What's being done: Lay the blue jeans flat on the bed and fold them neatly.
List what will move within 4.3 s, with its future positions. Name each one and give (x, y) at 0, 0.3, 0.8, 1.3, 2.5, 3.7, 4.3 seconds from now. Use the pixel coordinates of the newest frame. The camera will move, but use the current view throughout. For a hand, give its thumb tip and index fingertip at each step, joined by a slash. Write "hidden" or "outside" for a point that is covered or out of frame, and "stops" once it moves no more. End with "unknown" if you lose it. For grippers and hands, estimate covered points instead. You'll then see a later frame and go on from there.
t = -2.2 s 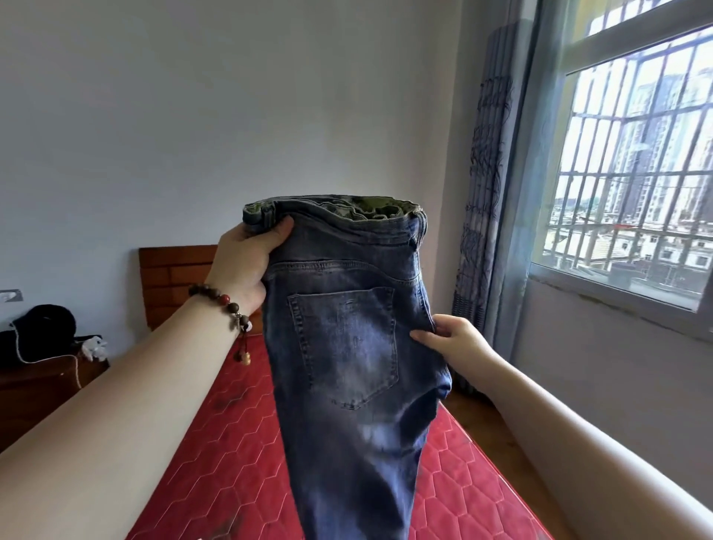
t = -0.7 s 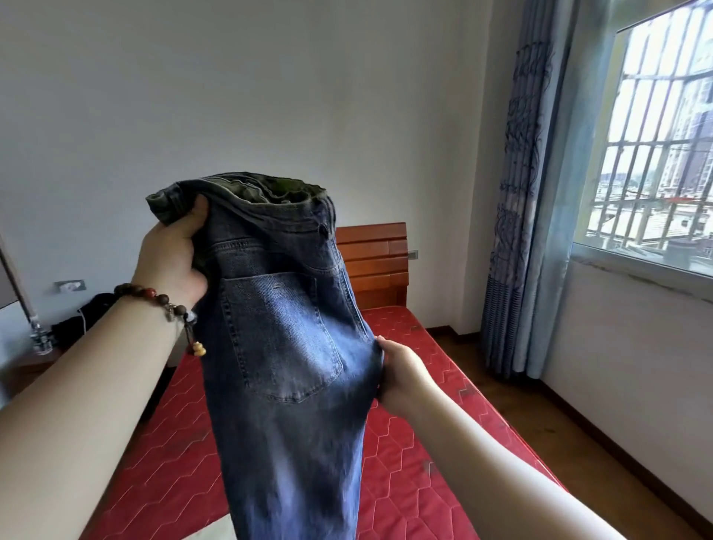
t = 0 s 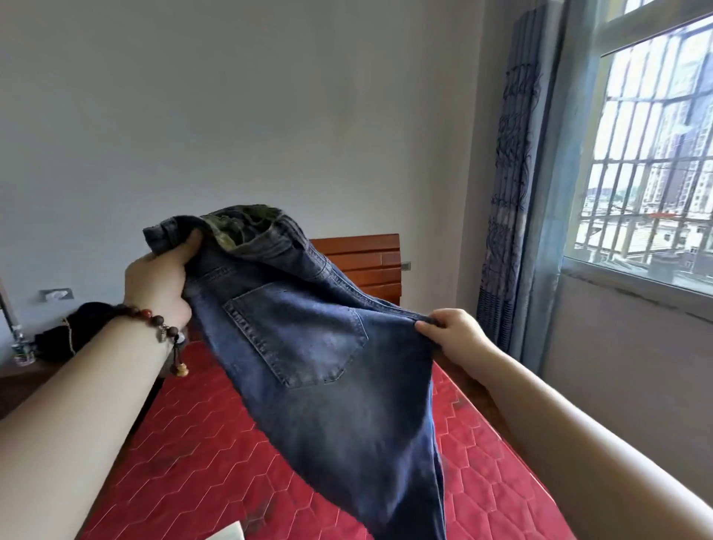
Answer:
blue jeans: (356, 418) (334, 429) (257, 538) hidden outside outside outside
left hand: (193, 224)/(190, 241) (257, 200)/(259, 208) (269, 203)/(258, 217) (237, 384)/(227, 423) (312, 473)/(306, 487) (309, 537)/(294, 531) (308, 513)/(300, 521)
right hand: (414, 325)/(421, 336) (393, 349)/(398, 327) (381, 273)/(375, 273) (535, 303)/(517, 286) (408, 462)/(412, 460) (369, 516)/(373, 496) (363, 498)/(365, 487)

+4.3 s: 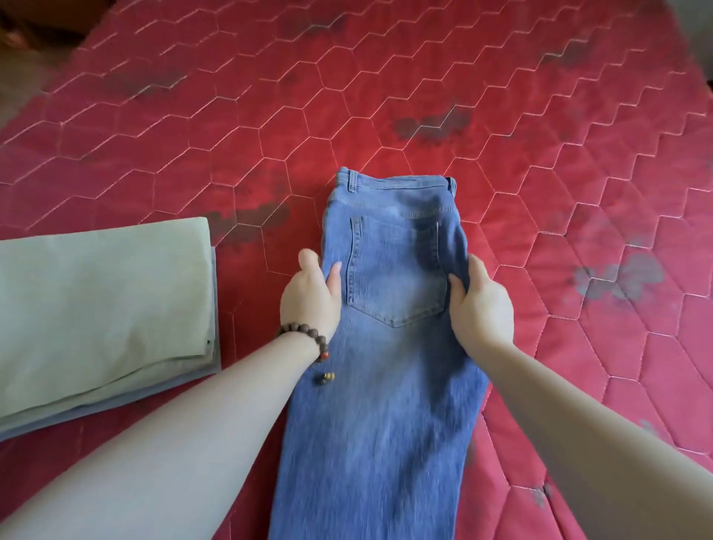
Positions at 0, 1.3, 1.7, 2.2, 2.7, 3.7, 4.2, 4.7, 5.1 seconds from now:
blue jeans: (379, 412) (364, 483) (365, 497) (370, 442) stops
left hand: (334, 260)/(314, 266) outside outside outside (361, 428)/(348, 372) (369, 328)/(346, 281) (364, 322)/(345, 279) (363, 316)/(347, 276) (365, 315)/(353, 272)
right hand: (457, 276)/(467, 257) outside outside outside (392, 436)/(416, 392) (347, 208)/(352, 181) (361, 276)/(362, 251) (379, 343)/(382, 310) (363, 400)/(376, 357)

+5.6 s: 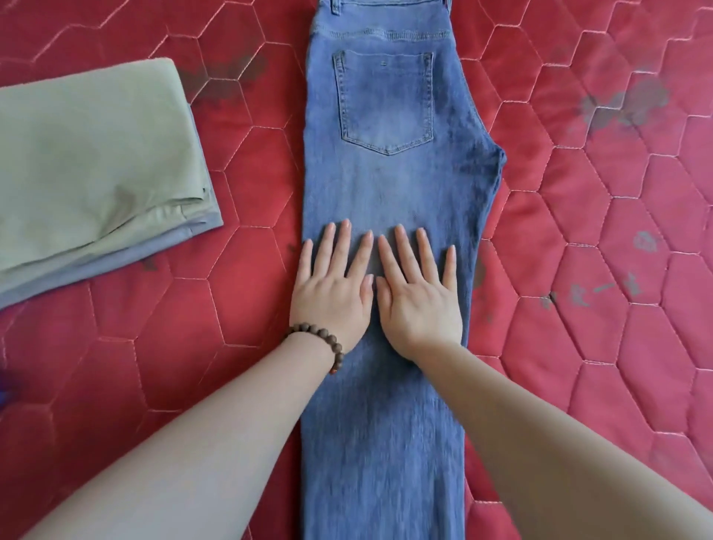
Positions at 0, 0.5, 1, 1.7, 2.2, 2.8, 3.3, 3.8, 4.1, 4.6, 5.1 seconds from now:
blue jeans: (388, 284) (388, 284) (388, 284) (388, 284) (388, 284) (388, 311) (386, 292) (389, 293) (391, 288) (392, 290) (390, 272)
left hand: (365, 273)/(361, 232) (363, 407)/(356, 355) outside/(364, 521) outside (330, 462)/(347, 414) outside (321, 534)/(333, 521) (327, 418)/(325, 391) (336, 387)/(345, 388) (340, 388)/(335, 393) (306, 322)/(320, 342)
right hand: (382, 276)/(385, 238) (382, 385)/(388, 335) outside/(389, 519) (413, 368)/(433, 323) outside/(418, 520) outside (422, 529)/(416, 537) (425, 419)/(449, 369) (429, 381)/(434, 378) (426, 399)/(434, 395) (420, 329)/(432, 340)

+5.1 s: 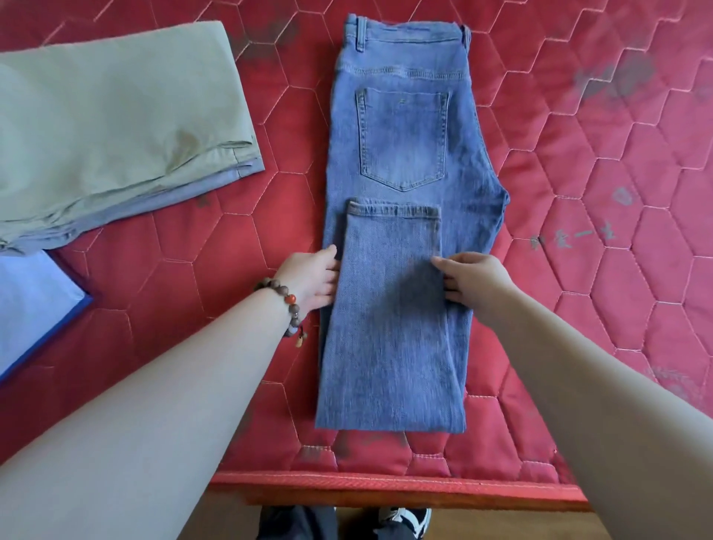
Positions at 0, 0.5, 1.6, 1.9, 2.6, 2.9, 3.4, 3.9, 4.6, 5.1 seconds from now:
left hand: (336, 249)/(346, 266) (307, 319)/(339, 372) (361, 376)/(342, 325) (380, 254)/(382, 207) (380, 251)/(373, 202) (380, 252)/(372, 202) (358, 278)/(341, 235) (348, 362)/(351, 320) (373, 254)/(370, 212) (382, 256)/(366, 214)
right hand: (428, 258)/(438, 266) (445, 342)/(436, 379) (435, 357)/(443, 316) (398, 261)/(399, 225) (398, 263)/(407, 218) (398, 263)/(407, 216) (416, 302)/(421, 264) (434, 372)/(446, 330) (386, 256)/(389, 217) (395, 243)/(403, 205)

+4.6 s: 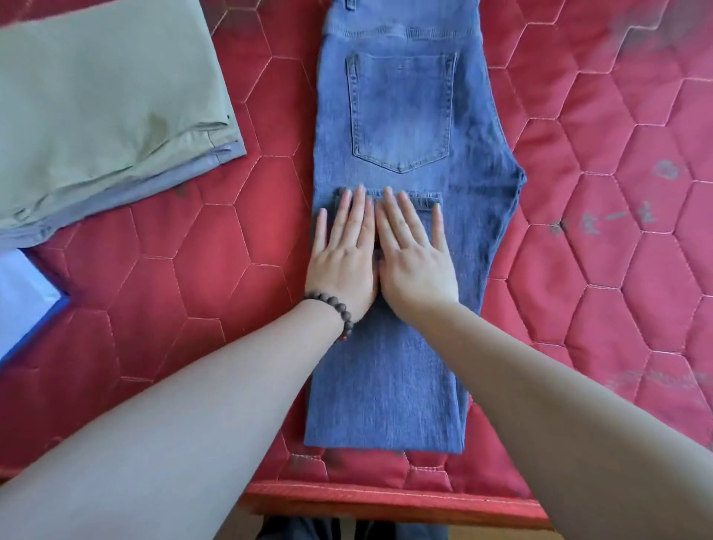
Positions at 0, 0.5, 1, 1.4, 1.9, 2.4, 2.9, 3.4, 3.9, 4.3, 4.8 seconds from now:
blue jeans: (401, 200) (401, 200) (401, 200) (401, 200) (401, 200) (403, 235) (402, 162) (405, 150) (400, 148) (400, 143) (405, 131)
left hand: (367, 244)/(363, 198) (377, 246)/(361, 199) (377, 248)/(361, 198) (377, 249)/(361, 199) (327, 241)/(348, 203) (303, 284)/(378, 279) (341, 193)/(345, 196) (347, 114)/(358, 104) (301, 90)/(341, 137) (326, 201)/(330, 203) (386, 203)/(387, 169)
right hand: (382, 247)/(385, 202) (393, 232)/(402, 188) (425, 208)/(443, 162) (444, 198)/(453, 157) (520, 267)/(494, 220) (456, 316)/(398, 304) (443, 200)/(449, 212) (458, 129)/(456, 90) (460, 119)/(458, 144) (483, 223)/(485, 221) (393, 210)/(391, 174)

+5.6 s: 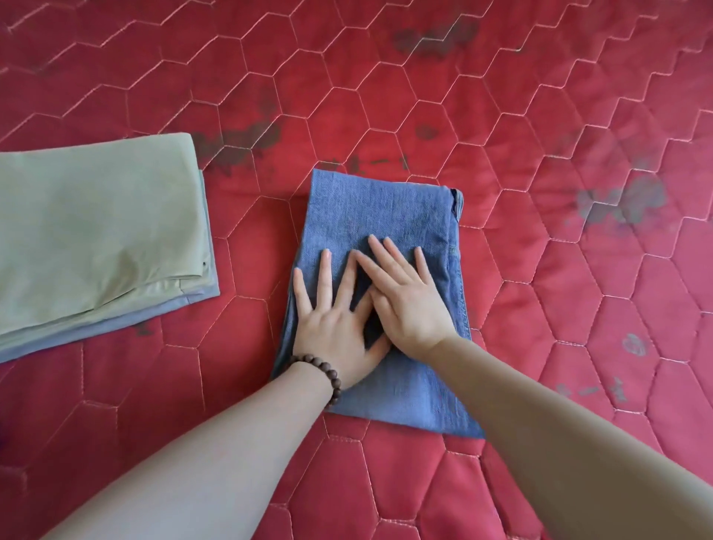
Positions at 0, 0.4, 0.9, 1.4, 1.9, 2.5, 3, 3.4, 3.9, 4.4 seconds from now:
blue jeans: (379, 295) (379, 295) (370, 329) (338, 382) (181, 361) outside outside (69, 228) (152, 244) (152, 244)
stack of folded khaki and grey trousers: (95, 239) (95, 239) (95, 239) (95, 239) (95, 239) (95, 239) (117, 323) (168, 340) (208, 368) (208, 368)
left hand: (385, 325)/(372, 278) (391, 327)/(379, 274) (366, 332)/(367, 284) (264, 414)/(248, 362) (104, 390)/(90, 327) outside outside (37, 243)/(13, 206) (170, 216)/(177, 169) (188, 238)/(181, 188)
right hand: (377, 288)/(361, 249) (356, 228)/(341, 195) (406, 240)/(413, 204) (407, 364)/(451, 303) (344, 337)/(353, 264) (145, 217)/(146, 172) (127, 210)/(194, 162) (215, 236)/(255, 204) (180, 250)/(179, 197) (271, 235)/(298, 190)

